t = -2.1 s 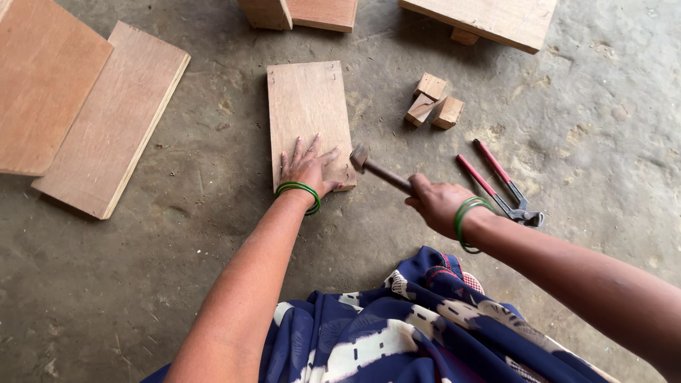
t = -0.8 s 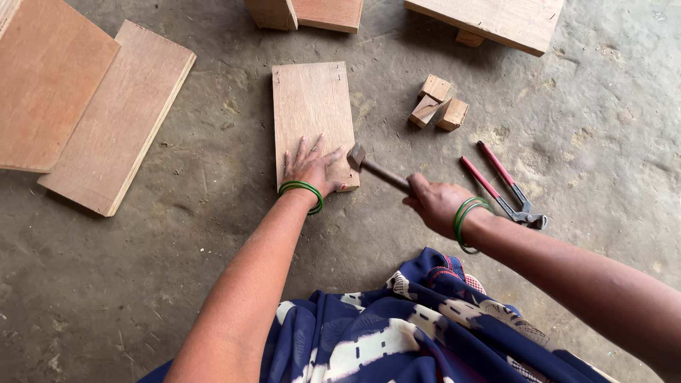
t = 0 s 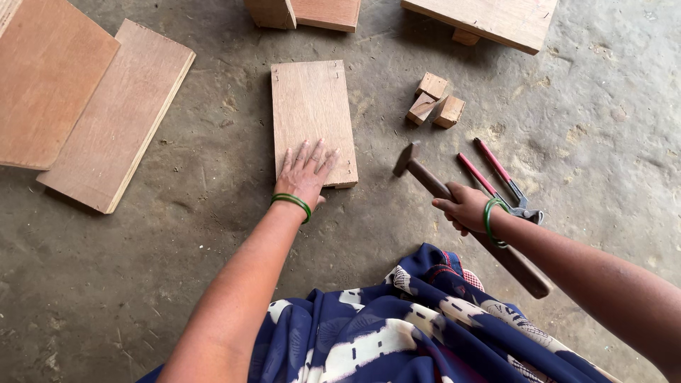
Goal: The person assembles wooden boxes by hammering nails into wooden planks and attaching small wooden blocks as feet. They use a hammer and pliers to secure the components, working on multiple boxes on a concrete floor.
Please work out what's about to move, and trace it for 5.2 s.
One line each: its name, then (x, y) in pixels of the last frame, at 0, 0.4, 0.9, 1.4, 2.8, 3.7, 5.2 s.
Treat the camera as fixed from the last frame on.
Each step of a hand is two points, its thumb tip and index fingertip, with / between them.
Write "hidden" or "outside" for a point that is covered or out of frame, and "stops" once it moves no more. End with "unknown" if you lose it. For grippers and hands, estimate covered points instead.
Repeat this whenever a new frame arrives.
hammer with wooden handle: (463, 213) (475, 208) (481, 209) (481, 211) (472, 212) (462, 225) (435, 200)
plywood board with nails and block feet: (313, 126) (319, 115) (331, 87) (336, 115) (306, 125) (303, 127) (304, 120)
left hand: (322, 197)/(336, 151) (319, 158)/(332, 137) (314, 78)/(306, 49) (315, 108)/(310, 83) (339, 179)/(346, 157) (299, 158)/(293, 162) (312, 146)/(295, 148)
right hand: (432, 201)/(444, 207) (455, 214)/(470, 202) (465, 218)/(476, 199) (465, 220)/(476, 200) (461, 224)/(469, 202) (442, 213)/(446, 218) (413, 200)/(424, 197)

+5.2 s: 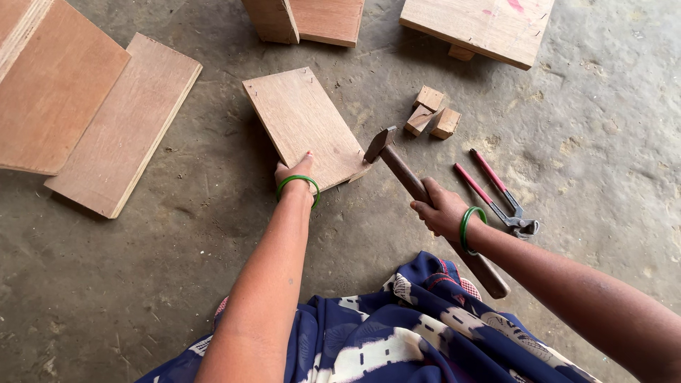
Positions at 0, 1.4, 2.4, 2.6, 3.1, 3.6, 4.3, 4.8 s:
hammer with wooden handle: (432, 205) (427, 173) (425, 161) (428, 187) (434, 190) (438, 124) (424, 179) (427, 209)
right hand: (411, 205)/(421, 202) (409, 186)/(417, 166) (411, 175)/(424, 166) (407, 188)/(419, 180) (409, 193)/(422, 187) (426, 152)/(441, 140) (407, 188)/(421, 181) (410, 209)/(422, 202)

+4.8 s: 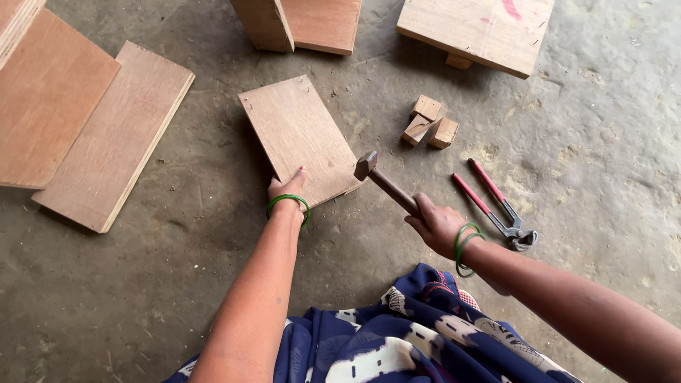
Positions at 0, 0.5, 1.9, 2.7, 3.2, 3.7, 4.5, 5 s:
hammer with wooden handle: (424, 217) (422, 215) (468, 226) stops
plywood board with nails and block feet: (300, 141) (302, 142) (321, 131) (303, 161) (359, 185) (339, 186) (304, 142) (310, 141)
left hand: (305, 166)/(293, 167) (305, 168)/(289, 172) (302, 173)/(314, 166) (322, 201)/(320, 191) (356, 247)/(345, 196) (321, 206)/(349, 180) (293, 165)/(291, 136) (295, 169)/(293, 140)
right hand: (407, 217)/(419, 210) (407, 213)/(418, 203) (381, 202)/(378, 146) (381, 191)/(370, 191) (436, 164)/(432, 173) (423, 147)/(409, 165) (445, 156)/(451, 149) (442, 117)/(446, 90)

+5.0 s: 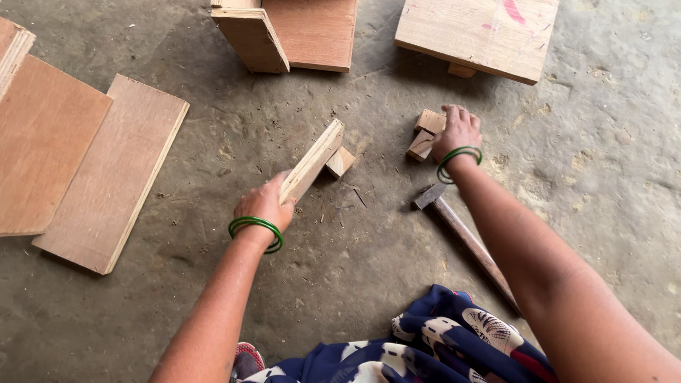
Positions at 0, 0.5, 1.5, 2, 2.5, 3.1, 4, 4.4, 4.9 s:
plywood board with nails and block feet: (306, 172) (305, 169) (297, 179) (299, 176) (300, 179) (301, 181) stops
small wooden block: (430, 122) (429, 121) (371, 145) (381, 158) (376, 156) (364, 152) (367, 145) stops
right hand: (441, 135)/(444, 107) (438, 132)/(445, 116) (381, 154)/(378, 133) (393, 144)/(372, 158) (374, 144)/(367, 155) (362, 164)/(361, 153) (365, 155)/(359, 141) (367, 155)/(360, 140) (365, 157)/(361, 146)

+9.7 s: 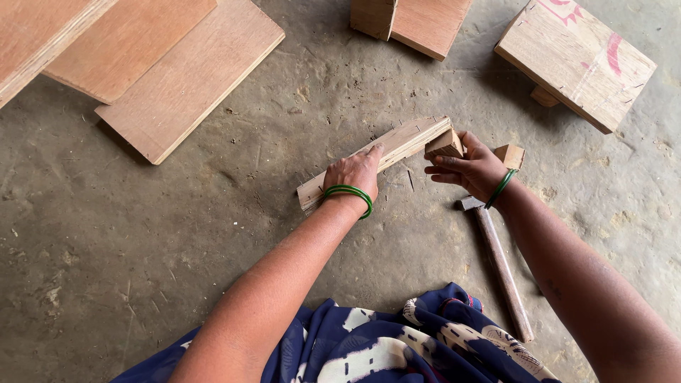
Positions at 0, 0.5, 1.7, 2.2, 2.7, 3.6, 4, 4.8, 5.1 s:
small wooden block: (444, 146) (442, 148) (444, 162) (444, 154) (444, 157) (436, 151) stops
right hand: (440, 157)/(441, 137) (446, 152)/(436, 139) (452, 159)/(428, 153) (445, 162)/(441, 137) (452, 167)/(450, 141) (416, 162)/(451, 143) (417, 163)/(451, 141) (441, 159)/(442, 139) (440, 159)/(442, 140)

